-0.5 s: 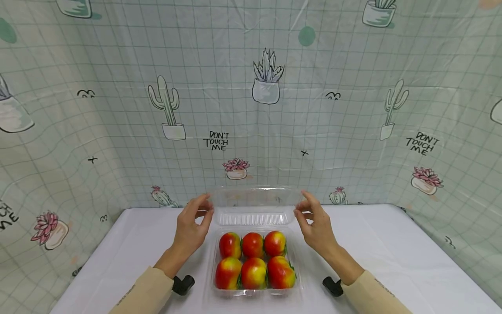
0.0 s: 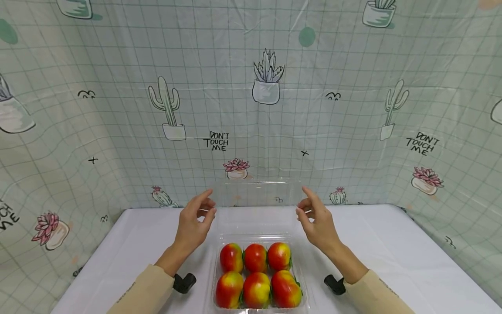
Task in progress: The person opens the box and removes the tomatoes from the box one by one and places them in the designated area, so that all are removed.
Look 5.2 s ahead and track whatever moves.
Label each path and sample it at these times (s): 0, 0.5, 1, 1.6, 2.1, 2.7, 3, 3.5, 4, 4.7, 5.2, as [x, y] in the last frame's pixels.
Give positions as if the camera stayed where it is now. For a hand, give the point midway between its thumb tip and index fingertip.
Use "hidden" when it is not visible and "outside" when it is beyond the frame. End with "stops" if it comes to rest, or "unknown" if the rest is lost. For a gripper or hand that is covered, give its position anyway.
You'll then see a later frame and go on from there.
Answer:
clear plastic clamshell box: [256, 249] [257, 249] [256, 251] [256, 259] stops
left hand: [217, 199] [219, 199] [222, 206] [225, 217] [224, 223] [227, 221] [226, 223] [224, 228] [219, 240] [221, 255] [224, 259]
right hand: [301, 199] [297, 199] [292, 204] [290, 211] [290, 214] [291, 213] [291, 214] [295, 215] [296, 221] [289, 239] [285, 247]

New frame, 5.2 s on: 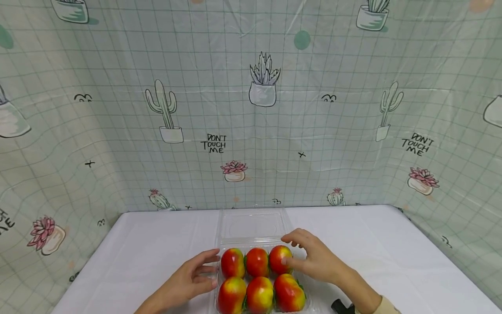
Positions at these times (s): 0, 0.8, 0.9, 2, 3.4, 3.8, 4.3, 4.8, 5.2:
red and yellow tomato: [280, 259] [280, 259] [280, 259] [280, 259] [279, 254] [279, 257] [280, 255] [285, 245] [292, 239]
right hand: [283, 249] [282, 255] [282, 255] [281, 255] [280, 253] [279, 256] [278, 256] [283, 244] [290, 237]

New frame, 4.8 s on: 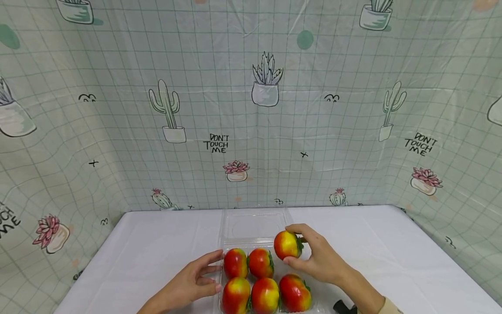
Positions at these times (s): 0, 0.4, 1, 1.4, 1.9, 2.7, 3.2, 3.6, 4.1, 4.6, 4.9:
red and yellow tomato: [288, 245] [294, 239] [308, 230] [318, 230] [322, 235] [323, 237] stops
right hand: [286, 243] [292, 236] [303, 228] [312, 226] [316, 232] [317, 235] [317, 234] [316, 234] [313, 232] [300, 236] [296, 242]

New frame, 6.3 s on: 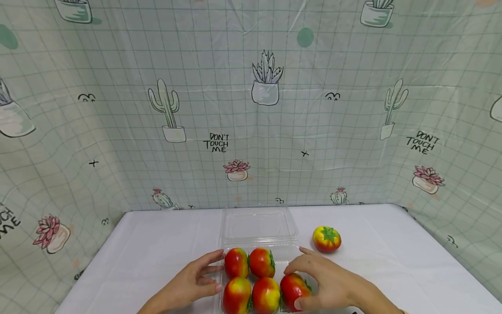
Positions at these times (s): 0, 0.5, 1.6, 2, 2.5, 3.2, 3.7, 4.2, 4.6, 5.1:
red and yellow tomato: [296, 292] [296, 292] [299, 282] [301, 270] [309, 255] [322, 235] [331, 230] [342, 225] [350, 225] [352, 228]
right hand: [291, 285] [293, 282] [296, 275] [299, 266] [306, 252] [318, 232] [325, 226] [335, 222] [342, 222] [345, 224]

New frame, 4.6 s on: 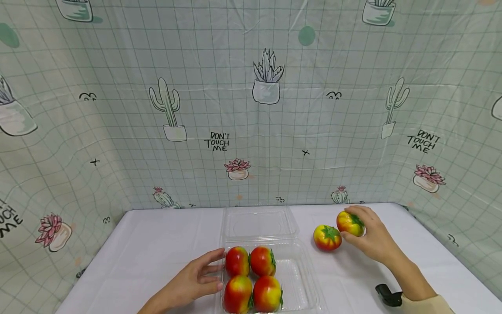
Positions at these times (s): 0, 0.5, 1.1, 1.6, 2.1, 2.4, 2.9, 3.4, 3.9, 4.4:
right hand: [342, 221] [345, 223] [345, 227] [344, 229] [345, 229] [343, 229] [342, 228] [337, 227] [323, 229] [303, 239]

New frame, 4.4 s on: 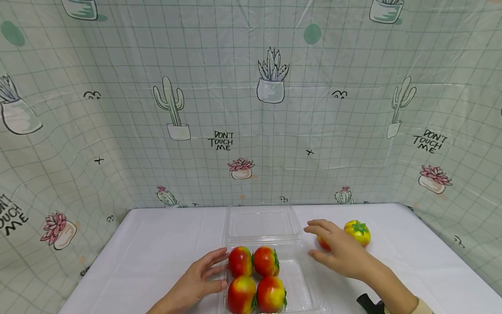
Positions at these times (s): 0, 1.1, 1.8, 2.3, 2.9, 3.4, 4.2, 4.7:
red and yellow tomato: [271, 295] [271, 295] [271, 295] [271, 295] [270, 296] [270, 295] [276, 286] [279, 280]
right hand: [307, 239] [282, 266] [277, 278] [271, 284] [269, 288] [267, 288] [275, 279] [282, 275]

